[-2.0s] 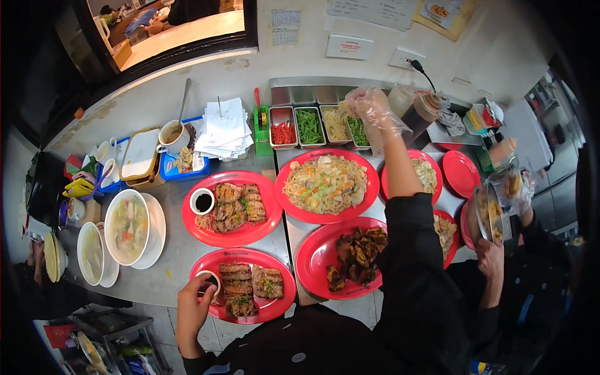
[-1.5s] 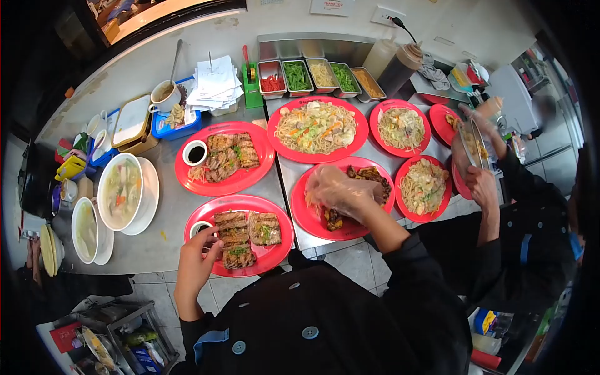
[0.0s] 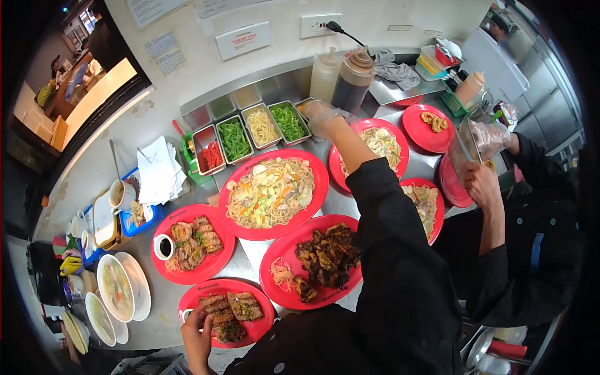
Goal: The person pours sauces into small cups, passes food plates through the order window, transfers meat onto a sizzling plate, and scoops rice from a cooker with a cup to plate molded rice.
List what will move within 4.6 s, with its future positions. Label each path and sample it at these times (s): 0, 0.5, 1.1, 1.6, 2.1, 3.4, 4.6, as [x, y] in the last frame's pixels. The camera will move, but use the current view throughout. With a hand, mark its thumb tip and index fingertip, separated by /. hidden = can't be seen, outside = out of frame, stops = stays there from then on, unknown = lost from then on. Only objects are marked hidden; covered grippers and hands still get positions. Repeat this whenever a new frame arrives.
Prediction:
right hand: [314, 121]/[314, 120] [376, 133]/[375, 134] [342, 126]/[338, 120] [315, 123]/[315, 122] [248, 186]/[249, 187] [426, 201]/[424, 199] [437, 206]/[437, 205]

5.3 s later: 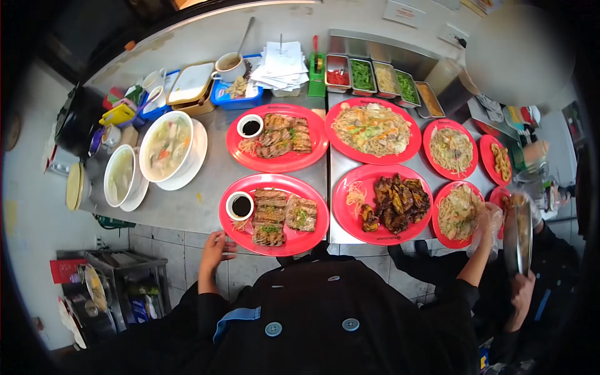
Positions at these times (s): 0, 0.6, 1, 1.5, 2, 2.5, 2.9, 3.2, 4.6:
red oval plate of sliced grilled meat: [274, 214] [270, 220] [245, 216] [228, 24] outside outside stops
small white cup of dark sauce: [240, 205] [232, 217] [196, 207] [180, 10] outside outside stops
large red oval plate of stir-fried noodles: [373, 130] [373, 130] [373, 130] [373, 130] [373, 130] [373, 130] [373, 130] [373, 130] [360, 72]
left hand: [223, 236]/[223, 234] [230, 248]/[225, 240] [192, 244]/[188, 235] [162, 42]/[171, 39] outside outside [317, 112]/[322, 112] [333, 118]/[339, 118] [312, 67]/[311, 59]
right hand: [483, 202]/[483, 208] [477, 198]/[477, 208] [454, 249]/[451, 260] [357, 272]/[357, 274] [355, 236]/[354, 238] [352, 285]/[352, 287] [357, 291]/[362, 289] [424, 276]/[429, 276] [368, 46]/[366, 42]

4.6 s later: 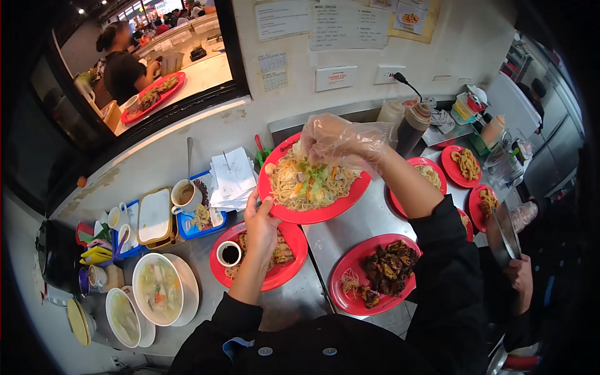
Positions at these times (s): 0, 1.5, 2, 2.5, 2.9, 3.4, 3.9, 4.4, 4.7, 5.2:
large red oval plate of stir-fried noodles: [315, 178] [170, 72] [195, 73] [192, 76] [201, 76] stops
left hand: [269, 197]/[264, 184] [146, 92]/[151, 95] [140, 120]/[133, 118] [149, 110]/[140, 111] [177, 118]/[179, 109] [310, 280]/[315, 266] [361, 283]/[363, 269] [383, 301]/[388, 289] [349, 302]/[351, 290] [334, 295]/[334, 282]
right hand: [317, 154]/[313, 149] [189, 74]/[191, 74] [208, 68]/[210, 69] [209, 61]/[208, 60] [291, 121]/[292, 113] [363, 161]/[361, 158] [372, 141]/[368, 141] [408, 163]/[407, 156] [447, 171]/[446, 169] [437, 175]/[438, 174]

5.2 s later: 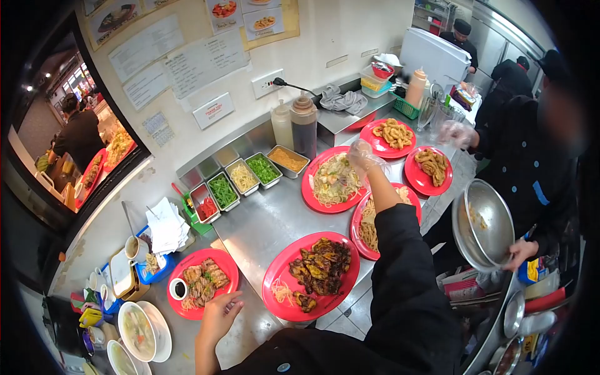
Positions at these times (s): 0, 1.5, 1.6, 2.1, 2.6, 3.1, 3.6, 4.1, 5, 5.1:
left hand: [242, 306]/[240, 294] [232, 294]/[232, 285] [237, 295]/[237, 286] [239, 303]/[239, 293] [290, 343]/[296, 335] outside/[305, 374] outside outside [255, 372]/[255, 368] [256, 370]/[256, 366]
right hand: [354, 159]/[355, 157] [375, 190]/[376, 187] [391, 195]/[390, 195] [388, 217]/[389, 215] [399, 303]/[397, 292] outside outside outside [361, 202]/[357, 193] [344, 176]/[344, 175]

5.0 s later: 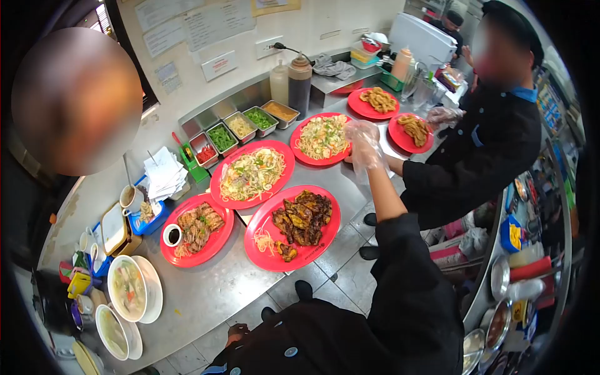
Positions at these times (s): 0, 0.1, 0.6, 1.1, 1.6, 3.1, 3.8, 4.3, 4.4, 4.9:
left hand: [247, 329]/[247, 325] [248, 326]/[248, 322] [250, 342]/[250, 342] [233, 342]/[235, 343] [155, 335]/[160, 340] outside outside outside outside outside
right hand: [350, 138]/[347, 132] [335, 122]/[334, 123] [317, 102]/[323, 103] [307, 109]/[309, 107] [189, 292]/[192, 288] outside outside outside outside unknown

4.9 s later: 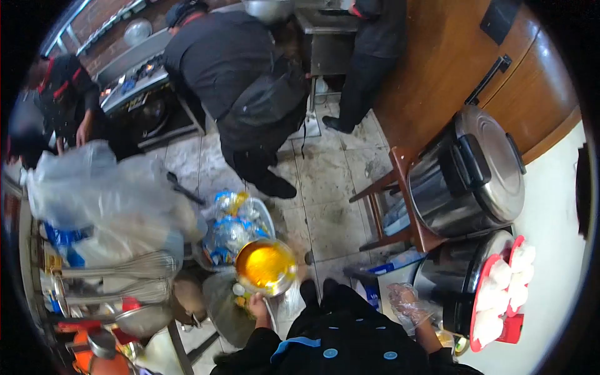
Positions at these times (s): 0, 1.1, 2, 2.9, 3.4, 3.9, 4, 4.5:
round metal dish with orange sauce: [266, 267] [326, 13] hidden hidden hidden hidden hidden hidden
left hand: [261, 292]/[263, 295] [346, 69]/[348, 72] [310, 114]/[308, 127] [301, 325]/[297, 334] outside outside outside unknown
right hand: [389, 297]/[386, 290] [368, 139]/[364, 141] [292, 52]/[283, 59] [229, 317]/[231, 313] outside outside outside outside

